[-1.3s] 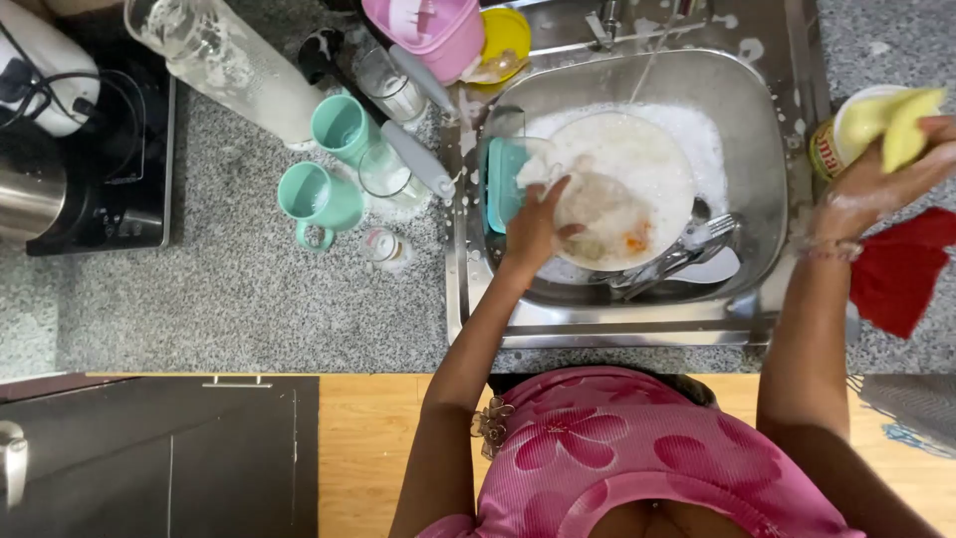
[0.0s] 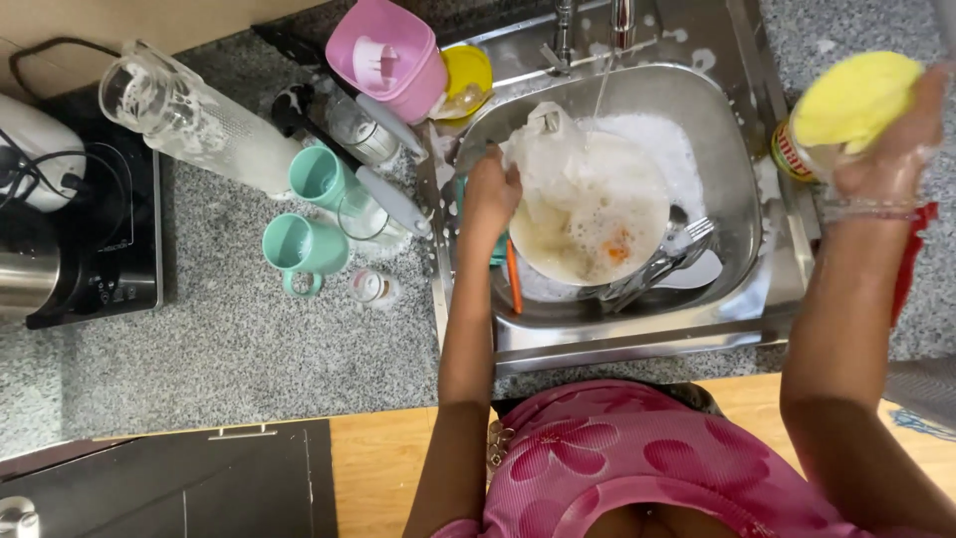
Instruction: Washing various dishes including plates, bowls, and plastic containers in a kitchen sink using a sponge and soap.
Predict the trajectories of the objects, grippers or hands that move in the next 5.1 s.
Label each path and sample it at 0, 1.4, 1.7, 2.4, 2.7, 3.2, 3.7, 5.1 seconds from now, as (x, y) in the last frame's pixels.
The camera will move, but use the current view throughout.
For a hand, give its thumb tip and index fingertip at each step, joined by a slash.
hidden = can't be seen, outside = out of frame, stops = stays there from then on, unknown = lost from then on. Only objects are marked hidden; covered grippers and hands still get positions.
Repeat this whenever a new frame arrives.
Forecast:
round yellow sponge: (854, 99) (571, 122) (610, 84) (604, 107) (597, 100) (568, 130) (560, 130) (831, 116)
clear plastic container: (547, 161) (604, 119) (572, 135) (585, 143) (583, 137) (579, 105) (582, 115) (384, 36)
left hand: (512, 165)/(508, 161) (536, 131)/(536, 119) (538, 121)/(523, 118) (558, 115)/(579, 102) (557, 100)/(549, 100) (519, 112)/(525, 97) (542, 105)/(544, 100) (493, 184)/(480, 160)
right hand: (951, 71)/(886, 68) (582, 122)/(593, 89) (599, 101)/(609, 85) (606, 109)/(606, 97) (606, 100)/(592, 98) (586, 135)/(578, 119) (569, 145)/(559, 135) (827, 123)/(848, 114)

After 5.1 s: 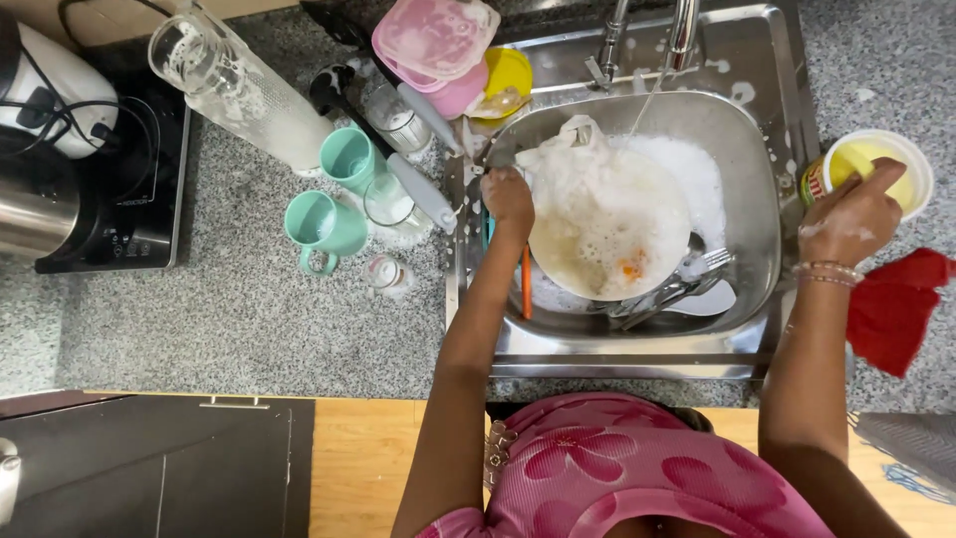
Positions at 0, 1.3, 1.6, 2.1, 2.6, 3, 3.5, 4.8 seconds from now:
round yellow sponge: (866, 167) (666, 146) (613, 138) (647, 112) (704, 107) (708, 102) (652, 117) (638, 138)
teal rectangular lid: (491, 224) (599, 152) (658, 141) (630, 138) (630, 147) (640, 136) (633, 135) (631, 147)
left hand: (518, 191)/(508, 165) (587, 159)/(570, 142) (605, 155)/(590, 133) (612, 149)/(592, 121) (578, 143)/(602, 156) (593, 125)/(595, 112) (600, 129)/(599, 109) (599, 131)/(595, 119)
right hand: (861, 174)/(884, 168) (659, 144)/(674, 133) (612, 174)/(608, 129) (661, 107)/(688, 96) (725, 94)/(708, 89) (700, 82)/(702, 89) (649, 118)/(650, 107) (637, 137)/(640, 129)

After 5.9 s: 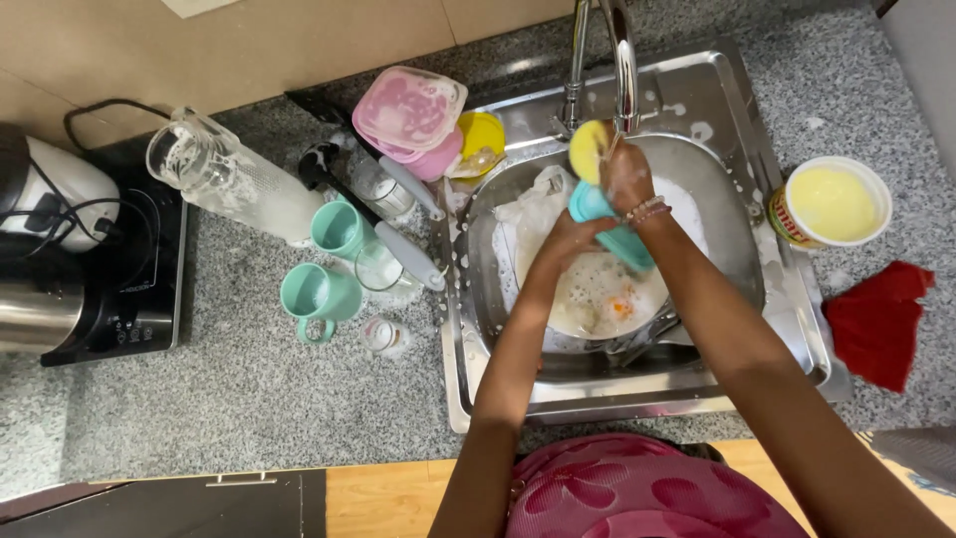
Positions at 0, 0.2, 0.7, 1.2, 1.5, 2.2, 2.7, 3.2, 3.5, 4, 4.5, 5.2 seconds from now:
round yellow sponge: (589, 151) (585, 147) (640, 141) (592, 164) (598, 162) (676, 140) (691, 151) (561, 168) (582, 155) (591, 167) (607, 209) (821, 193)
teal rectangular lid: (609, 227) (608, 217) (605, 201) (603, 200) (608, 199) (597, 184) (611, 204) (620, 174) (596, 182) (510, 146) (401, 96) (403, 108)
left hand: (619, 218)/(604, 200) (607, 199)/(594, 189) (576, 188)/(558, 184) (557, 201)/(548, 199) (561, 202)/(555, 199) (552, 195)/(551, 185) (537, 204)/(561, 190) (554, 169)/(577, 162) (558, 167)/(573, 164) (524, 182)/(512, 134) (449, 123)/(411, 96) (527, 265)/(505, 249)
right hand: (605, 147)/(608, 141) (594, 144)/(596, 119) (657, 124)/(629, 119) (580, 126)/(584, 145) (583, 123)/(592, 141) (650, 130)/(664, 128) (712, 123)/(688, 146) (588, 168)/(605, 145) (576, 154)/(579, 145) (596, 147)/(588, 149) (611, 186)/(598, 190) (840, 182)/(820, 194)

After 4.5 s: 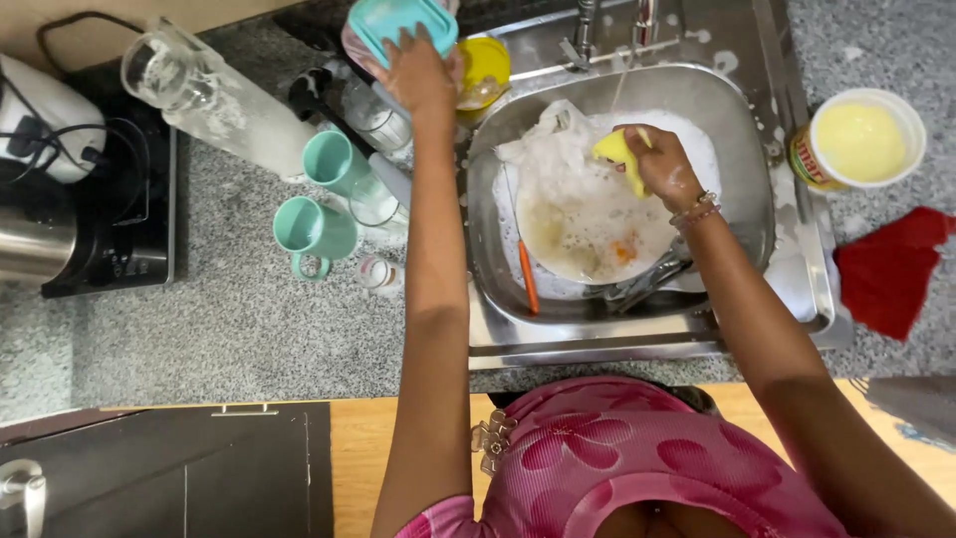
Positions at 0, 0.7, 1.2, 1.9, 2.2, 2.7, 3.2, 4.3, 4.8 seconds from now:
round yellow sponge: (621, 155) (857, 142) (859, 153) (855, 151) (857, 154) (854, 155) (871, 152) stops
round white plate: (595, 208) (595, 208) (595, 208) (607, 216) (609, 217) (611, 219) (612, 221) (606, 226) (571, 200)
left hand: (455, 53)/(413, 21) (533, 215)/(511, 199) (539, 198)/(535, 176) (540, 200)/(531, 186) (546, 186)/(523, 176) (541, 188)/(528, 182) (541, 195)/(531, 194) (539, 187)/(527, 191) (523, 174)/(517, 171)
right hand: (628, 127)/(613, 132) (883, 123)/(857, 139) (883, 141)/(870, 155) (882, 139)/(876, 148) (884, 139)/(873, 150) (880, 141)/(871, 148) (674, 218)/(704, 228) (676, 211)/(679, 231) (657, 206)/(654, 231)

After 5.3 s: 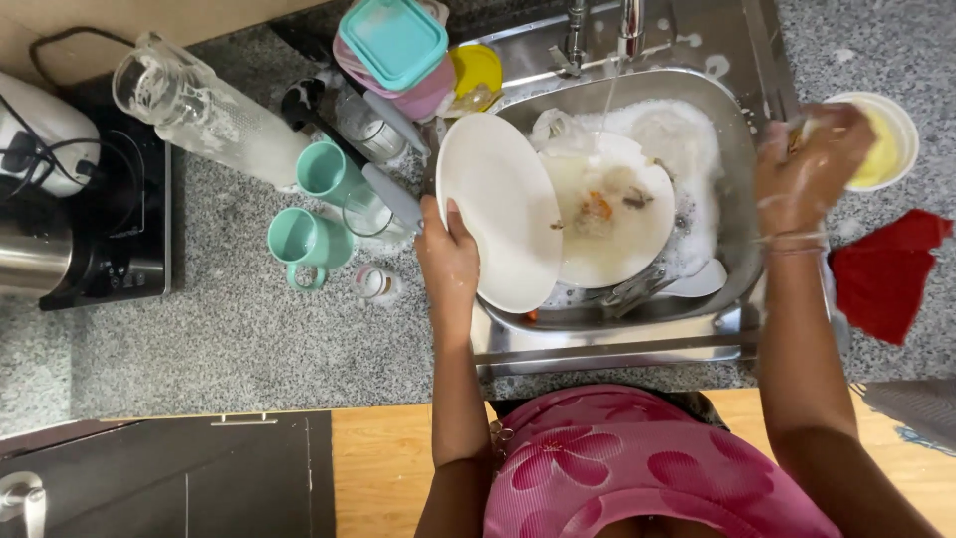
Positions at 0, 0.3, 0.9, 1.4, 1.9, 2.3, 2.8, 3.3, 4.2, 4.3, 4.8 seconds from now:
round yellow sponge: (866, 149) (841, 141) (875, 95) (556, 187) (588, 192) (555, 144) (598, 132) (602, 168) (539, 196) (561, 219) (545, 232)
round white plate: (500, 212) (524, 230) (556, 211) (581, 196) (571, 171) (588, 178) (586, 179) (580, 172) (599, 176) (587, 173) (593, 183)
left hand: (451, 207)/(445, 205) (465, 213)/(467, 216) (482, 204)/(482, 198) (503, 187)/(516, 185) (488, 165)/(511, 180) (513, 169)/(531, 187) (504, 157)/(525, 171) (493, 159)/(510, 171) (511, 154)/(531, 169) (502, 156)/(517, 172) (508, 168)/(518, 180)
right hand: (783, 123)/(806, 120) (790, 127)/(823, 141) (832, 93)/(893, 66) (564, 216)/(549, 179) (581, 221)/(572, 192) (552, 173)/(543, 141) (592, 171)/(576, 134) (597, 199)/(582, 168) (537, 224)/(528, 189) (567, 235)/(548, 209) (538, 264)/(526, 214)

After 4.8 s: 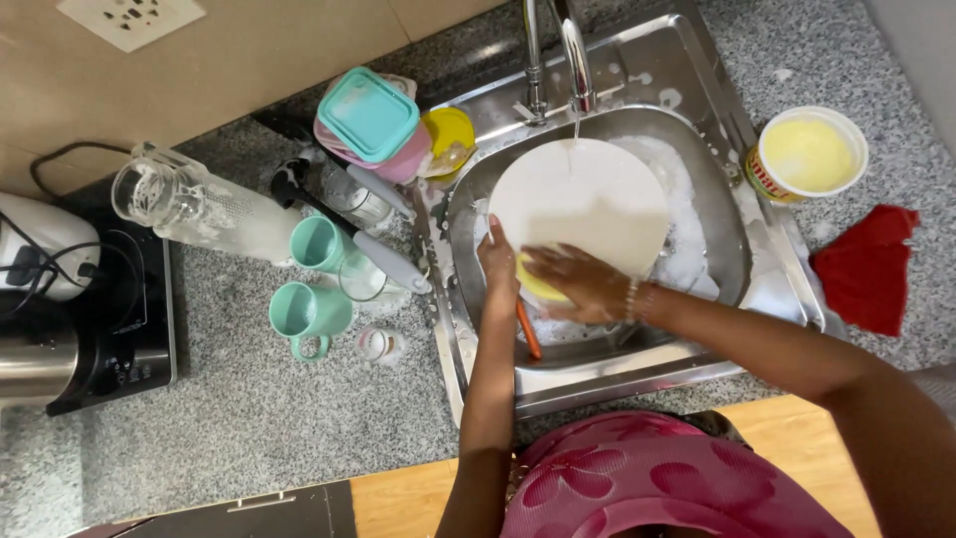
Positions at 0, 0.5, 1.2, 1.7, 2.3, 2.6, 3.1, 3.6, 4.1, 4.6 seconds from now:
round yellow sponge: (541, 273) (609, 253) (589, 190) (561, 148) (553, 126) (524, 188) (554, 124) (531, 151) (559, 120) (543, 124)
round white plate: (580, 218) (611, 198) (581, 231) (570, 206) (557, 196) (564, 190) (549, 197) (533, 209) (547, 208) (531, 212)
left hand: (497, 215)/(507, 224) (528, 215)/(507, 233) (580, 242)/(565, 245) (557, 214)/(546, 223) (548, 214)/(546, 204) (547, 222)/(546, 210) (545, 232)/(541, 226) (537, 212)/(536, 204) (543, 234)/(543, 232) (534, 214)/(528, 200)
right hand: (540, 304)/(520, 257) (625, 254)/(595, 251) (610, 223)/(606, 202) (587, 196)/(579, 151) (551, 148)/(571, 108) (514, 194)/(525, 142) (559, 120)/(577, 121) (535, 164)/(528, 136) (569, 123)/(559, 135) (544, 139)/(551, 111)

